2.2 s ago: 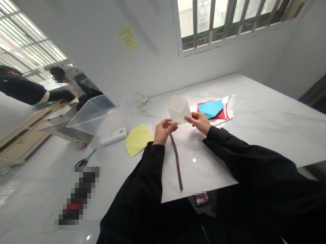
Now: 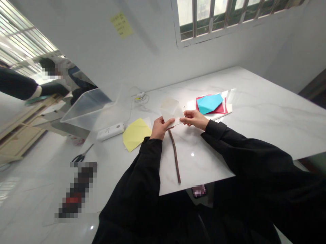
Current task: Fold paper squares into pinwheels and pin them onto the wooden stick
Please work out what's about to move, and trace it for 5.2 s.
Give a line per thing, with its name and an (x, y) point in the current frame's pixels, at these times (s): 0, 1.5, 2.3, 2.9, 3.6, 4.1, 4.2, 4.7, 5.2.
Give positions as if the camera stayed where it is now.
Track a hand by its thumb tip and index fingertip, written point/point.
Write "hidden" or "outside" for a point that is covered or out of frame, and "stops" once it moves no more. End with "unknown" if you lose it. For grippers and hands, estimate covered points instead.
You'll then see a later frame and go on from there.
cream folded paper square: (172, 110) (174, 118) (178, 123) (179, 120) (187, 126) (189, 127) (190, 127) (190, 130) (189, 130)
left hand: (176, 119)/(174, 116) (168, 114)/(167, 112) (172, 117)/(168, 117) (172, 118)/(168, 117) (188, 131)/(184, 127) (186, 132)/(186, 130) (186, 132)/(187, 129) (186, 131)/(185, 127) (186, 131)/(187, 122)
right hand: (178, 121)/(183, 120) (178, 123)/(177, 121) (182, 113)/(184, 115) (183, 113)/(186, 112) (194, 120)/(196, 120) (194, 121)/(191, 119) (193, 122)/(190, 120) (191, 123)/(188, 122) (191, 127)/(188, 126)

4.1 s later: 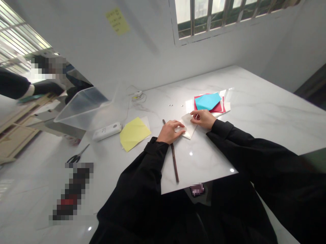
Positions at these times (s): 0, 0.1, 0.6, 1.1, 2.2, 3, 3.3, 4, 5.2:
left hand: (184, 131)/(185, 129) (184, 131)/(185, 128) (184, 130)/(183, 126) (184, 130)/(185, 122) (184, 129)/(186, 128) stops
right hand: (192, 120)/(190, 118) (191, 121)/(188, 119) (189, 122)/(186, 121) (189, 126)/(186, 126) (191, 126)/(190, 127) (188, 124)/(184, 121) (187, 123)/(182, 120) (188, 122)/(181, 119) (192, 126)/(195, 125)

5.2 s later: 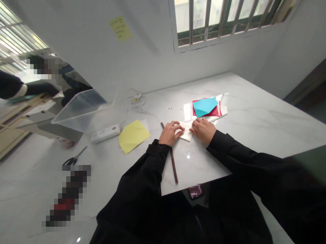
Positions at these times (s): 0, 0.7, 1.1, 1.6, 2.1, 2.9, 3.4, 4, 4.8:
cream folded paper square: (186, 131) (184, 131) (182, 126) (180, 120) (179, 120) (178, 121) (157, 116) (155, 118) (166, 119)
small metal pin: hidden hidden hidden hidden hidden hidden hidden (169, 111) (184, 121)
left hand: (183, 132)/(184, 131) (181, 132)/(177, 125) (182, 129)/(178, 122) (178, 122)/(177, 122) (177, 122)/(174, 121) (179, 124)/(177, 124) (158, 117)/(156, 119) (156, 118)/(155, 119) (166, 119)/(164, 120)
right hand: (190, 128)/(193, 127) (185, 128)/(187, 126) (184, 130)/(182, 127) (180, 123)/(179, 119) (179, 120)/(180, 120) (178, 123)/(179, 124) (184, 120)/(183, 116) (171, 109)/(172, 109) (183, 121)/(185, 121)

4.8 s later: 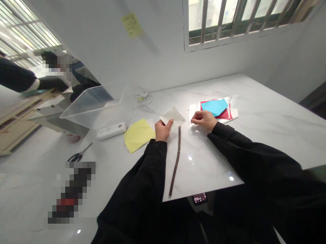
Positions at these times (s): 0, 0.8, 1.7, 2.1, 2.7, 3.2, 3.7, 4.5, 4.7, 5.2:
cream folded paper square: (173, 119) (181, 121) (182, 122) stops
small metal pin: (192, 122) (189, 118) (185, 122) (185, 122) (185, 121) (185, 121) hidden hidden hidden hidden
left hand: (174, 119)/(171, 120) (182, 121)/(179, 122) (187, 122)/(184, 121) (186, 122)/(184, 121) (187, 122)/(185, 121) (187, 121)/(185, 120) stops
right hand: (191, 121)/(193, 122) (189, 118)/(190, 118) (185, 124)/(185, 124) (185, 123)/(186, 124) (185, 123)/(186, 124) (184, 121)/(187, 123) (184, 120)/(192, 112) (184, 120)/(189, 119) stops

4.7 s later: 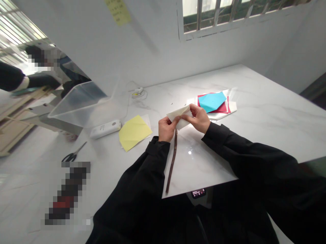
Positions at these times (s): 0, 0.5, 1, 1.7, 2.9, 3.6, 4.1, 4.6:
cream folded paper square: (180, 117) (179, 116) (180, 116) (188, 119) (190, 117) (191, 116) (189, 116) (185, 115)
brown wooden stick: (174, 156) (174, 156) (174, 156) (174, 156) (164, 148) (167, 155) (170, 156) (171, 157)
left hand: (182, 116)/(180, 115) (182, 115)/(179, 115) (180, 116)/(179, 114) (149, 106)/(163, 109) (178, 117)/(179, 112) (183, 122)/(184, 113) (183, 123)/(182, 115) (181, 121)/(179, 119)
right hand: (180, 116)/(185, 114) (180, 116)/(184, 114) (180, 116)/(180, 112) (188, 119)/(186, 116) (191, 117)/(189, 115) (189, 116)/(191, 114) (188, 117)/(188, 114) (185, 116)/(182, 113)

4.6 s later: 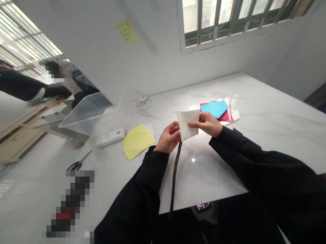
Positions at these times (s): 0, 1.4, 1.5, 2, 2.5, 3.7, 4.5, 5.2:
cream folded paper square: (188, 124) (192, 113) (192, 113) (178, 106) (184, 109) (180, 108) stops
brown wooden stick: (175, 168) (176, 152) (176, 152) (172, 145) stops
small metal pin: hidden (193, 113) (193, 113) (178, 106) (185, 109) (180, 108) stops
left hand: (185, 131)/(182, 128) (186, 130)/(188, 128) (186, 131)/(188, 129) (177, 125)/(178, 122) (180, 127)/(180, 129) stops
right hand: (189, 125)/(185, 122) (197, 109)/(200, 96) (198, 108)/(198, 99) (192, 114)/(198, 128) (199, 107)/(198, 121) (198, 106)/(197, 122) (197, 108)/(197, 123) (196, 110)/(203, 126)

